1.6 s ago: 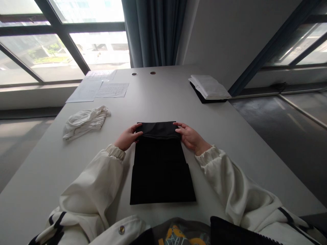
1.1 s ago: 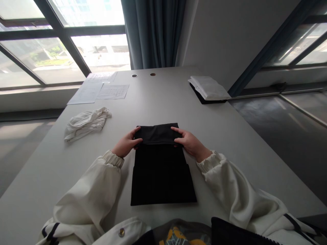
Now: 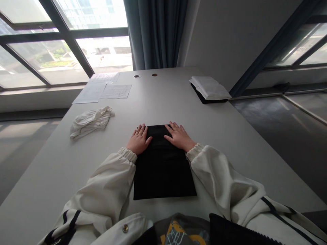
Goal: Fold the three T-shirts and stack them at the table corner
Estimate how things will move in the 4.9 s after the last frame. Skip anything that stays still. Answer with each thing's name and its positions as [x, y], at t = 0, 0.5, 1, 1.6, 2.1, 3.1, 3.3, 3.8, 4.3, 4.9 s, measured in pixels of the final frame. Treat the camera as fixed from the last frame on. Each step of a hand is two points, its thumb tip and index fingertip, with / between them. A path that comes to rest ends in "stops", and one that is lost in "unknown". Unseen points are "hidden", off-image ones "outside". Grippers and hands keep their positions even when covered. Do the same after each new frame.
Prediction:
black T-shirt: [163, 161] [162, 159] [161, 164] [162, 167] [162, 168] [162, 159] [161, 160] [161, 157] [160, 158] [161, 160]
left hand: [151, 137]/[148, 127] [139, 158]/[137, 154] [139, 187]/[137, 185] [139, 191]/[142, 184] [140, 179]/[141, 174] [140, 162]/[140, 159] [142, 164]/[142, 159] [161, 176]/[161, 162] [156, 180]/[158, 163] [141, 190]/[146, 169]
right hand: [164, 136]/[164, 125] [178, 157]/[178, 154] [186, 177]/[185, 168] [188, 188]/[183, 180] [190, 180]/[180, 166] [186, 162]/[181, 159] [186, 163]/[182, 155] [170, 178]/[165, 164] [167, 182]/[165, 163] [182, 192]/[174, 170]

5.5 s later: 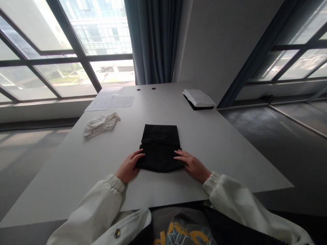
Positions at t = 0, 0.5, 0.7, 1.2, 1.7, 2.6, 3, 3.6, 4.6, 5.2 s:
black T-shirt: [160, 148] [162, 146] [164, 152] [162, 152] [161, 151] [156, 158] [156, 157] [159, 159] [159, 170] [158, 165]
left hand: [135, 168]/[145, 155] [140, 156]/[145, 153] [143, 149]/[145, 149] [143, 146]/[141, 151] [161, 146]/[161, 138] [140, 145]/[140, 146] [140, 144]/[140, 145] [154, 150]/[154, 143] [157, 152]/[154, 152] [154, 149]/[152, 149]
right hand: [185, 163]/[173, 158] [185, 154]/[181, 156] [186, 146]/[183, 148] [179, 144]/[180, 147] [165, 148]/[164, 140] [169, 146]/[168, 142] [171, 145]/[167, 141] [162, 151]/[160, 142] [165, 150]/[164, 148] [168, 144]/[167, 136]

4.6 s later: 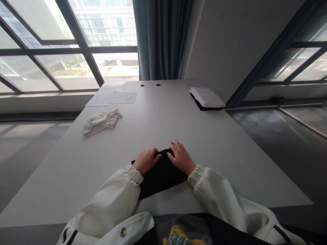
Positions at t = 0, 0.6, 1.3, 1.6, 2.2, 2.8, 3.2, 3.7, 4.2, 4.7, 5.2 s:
black T-shirt: [161, 174] [161, 169] [161, 158] [160, 153] [164, 144] [163, 143] [164, 145] [172, 132] [210, 72] [207, 93] [208, 94]
left hand: [160, 155]/[157, 154] [157, 152]/[155, 151] [146, 148]/[144, 147] [142, 142]/[143, 140] [142, 141]/[140, 135] [151, 145]/[146, 136] [151, 146]/[146, 136] [151, 147]/[148, 136] [150, 149]/[150, 140] stops
right hand: [168, 153]/[168, 150] [173, 147]/[172, 138] [174, 146]/[171, 140] [176, 145]/[173, 137] [177, 144]/[178, 132] [174, 144]/[173, 132] [176, 142]/[174, 134] [184, 125]/[175, 118] [226, 51]/[225, 67] [212, 106]/[207, 102] [203, 112]/[204, 102]

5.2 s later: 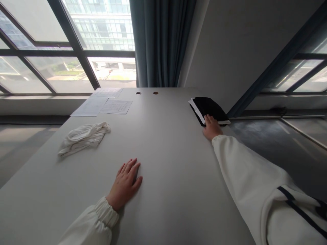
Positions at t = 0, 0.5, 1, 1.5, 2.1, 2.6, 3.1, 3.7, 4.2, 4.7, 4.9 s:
white T-shirt: [84, 138] [84, 138] [86, 136] [136, 148] [144, 159] [145, 158] [143, 162] [145, 165] [146, 169] [147, 167] [147, 166]
left hand: [138, 175]/[140, 163] [131, 155]/[131, 145] [100, 137]/[97, 133] [142, 163]/[145, 153] [143, 176]/[144, 171] [140, 171]/[139, 172] [135, 171]/[138, 168] [143, 174]/[145, 162] [139, 174]/[143, 170] [144, 180]/[147, 176] [139, 171]/[136, 161]
right hand: [204, 127]/[205, 115] [191, 148]/[187, 141] [187, 162]/[182, 153] [165, 175]/[164, 159] [167, 175]/[164, 164] [168, 173]/[166, 164] [165, 179]/[161, 178] [162, 184]/[159, 178] [158, 191]/[154, 187] [156, 189]/[152, 176] [161, 184]/[159, 184]

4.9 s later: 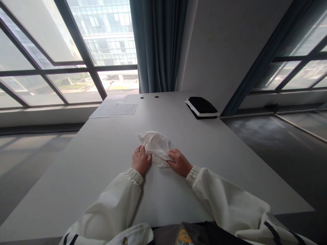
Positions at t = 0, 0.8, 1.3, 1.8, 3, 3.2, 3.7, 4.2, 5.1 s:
white T-shirt: [156, 147] [163, 145] [163, 144] [163, 144] [162, 145] [161, 145] [159, 147] [161, 150] [163, 158]
left hand: [149, 154]/[146, 147] [139, 146]/[139, 148] [130, 143]/[129, 145] [152, 153]/[150, 143] [147, 151]/[147, 151] [145, 149]/[145, 150] [138, 146]/[138, 147] [148, 152]/[146, 144] [148, 153]/[148, 150]
right hand: [168, 160]/[166, 160] [195, 140]/[196, 142] [199, 142]/[201, 140] [182, 152]/[175, 147] [180, 155]/[175, 152] [180, 155]/[177, 153] [179, 155]/[179, 157] [174, 160]/[172, 148] [176, 154]/[175, 152]

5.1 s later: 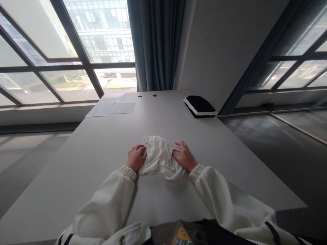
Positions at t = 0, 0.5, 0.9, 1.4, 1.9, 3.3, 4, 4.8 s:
white T-shirt: [160, 157] [160, 156] [161, 154] [164, 155] [161, 156] [161, 159] [150, 157] [152, 160]
left hand: [146, 152]/[146, 149] [135, 144]/[135, 145] [135, 144]/[135, 145] [159, 156]/[161, 148] [158, 152]/[159, 154] [145, 145]/[146, 150] [142, 146]/[141, 146] [147, 156]/[149, 158]
right hand: [174, 153]/[172, 151] [181, 145]/[181, 145] [184, 144]/[184, 144] [177, 148]/[176, 147] [168, 154]/[167, 154] [176, 149]/[174, 150] [183, 143]/[183, 142] [174, 152]/[174, 153]

